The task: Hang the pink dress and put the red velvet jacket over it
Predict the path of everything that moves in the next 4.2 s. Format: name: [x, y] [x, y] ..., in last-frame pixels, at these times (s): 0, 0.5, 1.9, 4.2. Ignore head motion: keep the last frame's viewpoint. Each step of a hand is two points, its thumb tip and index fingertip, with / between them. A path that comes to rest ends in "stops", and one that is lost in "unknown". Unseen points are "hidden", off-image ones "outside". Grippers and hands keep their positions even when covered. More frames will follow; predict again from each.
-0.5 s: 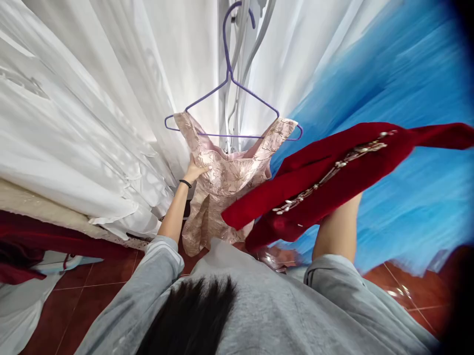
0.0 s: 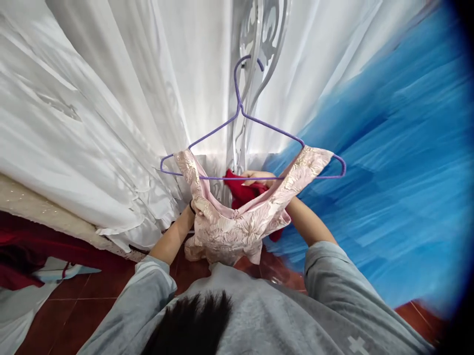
red velvet jacket: hidden [199, 159] [171, 178] [215, 164]

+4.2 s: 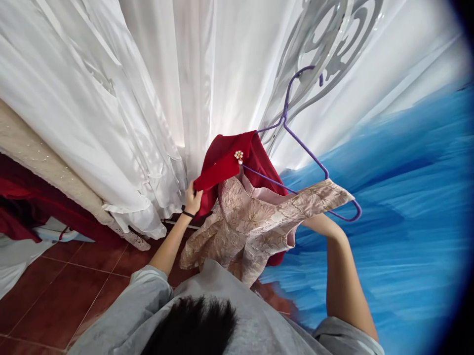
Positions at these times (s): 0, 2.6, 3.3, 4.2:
red velvet jacket: [233, 168] [256, 178] [264, 166] [253, 187]
left hand: [204, 188]/[201, 179] [222, 154]/[210, 164] [243, 172]/[239, 176] [265, 181]/[269, 177]
right hand: [289, 217]/[289, 214] [265, 228]/[264, 232] [286, 200]/[287, 211] [308, 215]/[302, 230]

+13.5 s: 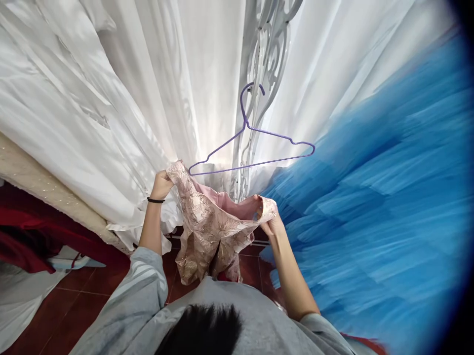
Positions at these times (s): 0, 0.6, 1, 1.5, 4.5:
red velvet jacket: [243, 264] [243, 264] [243, 264] [243, 264] [243, 243]
pink brocade dress: [215, 227] [235, 217] [251, 211] [237, 210] [226, 209]
left hand: [187, 176]/[186, 168] [195, 166]/[191, 169] [192, 161]/[188, 164] [191, 167]/[194, 159] [237, 244]/[230, 219]

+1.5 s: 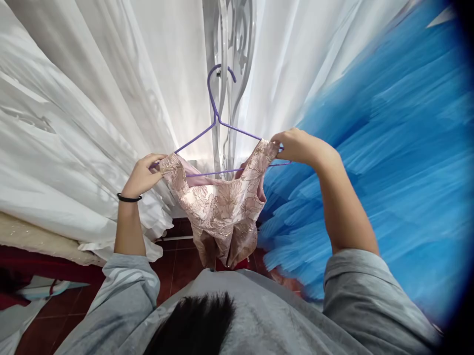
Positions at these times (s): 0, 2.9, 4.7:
red velvet jacket: [231, 265] [233, 242] [189, 244]
pink brocade dress: [222, 209] [208, 221] [208, 221]
left hand: [166, 170]/[169, 160] [229, 241]/[218, 216] [226, 237]/[227, 224]
right hand: [267, 153]/[275, 150] [238, 241]/[242, 224] [215, 199]/[204, 191]

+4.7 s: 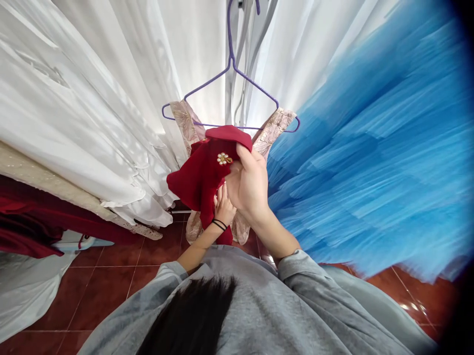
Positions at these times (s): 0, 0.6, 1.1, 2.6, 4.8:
red velvet jacket: [209, 176] [231, 180] [240, 195] [205, 216] hidden
pink brocade dress: [241, 187] [241, 187] [241, 187] [241, 187] [228, 193]
left hand: [234, 202]/[236, 190] [206, 222]/[203, 215] [211, 214]/[211, 213] [170, 185]/[167, 195] [189, 157]/[199, 161]
right hand: [234, 138]/[222, 132] [272, 154]/[264, 146] [265, 163]/[250, 176] [242, 200]/[233, 194] unknown

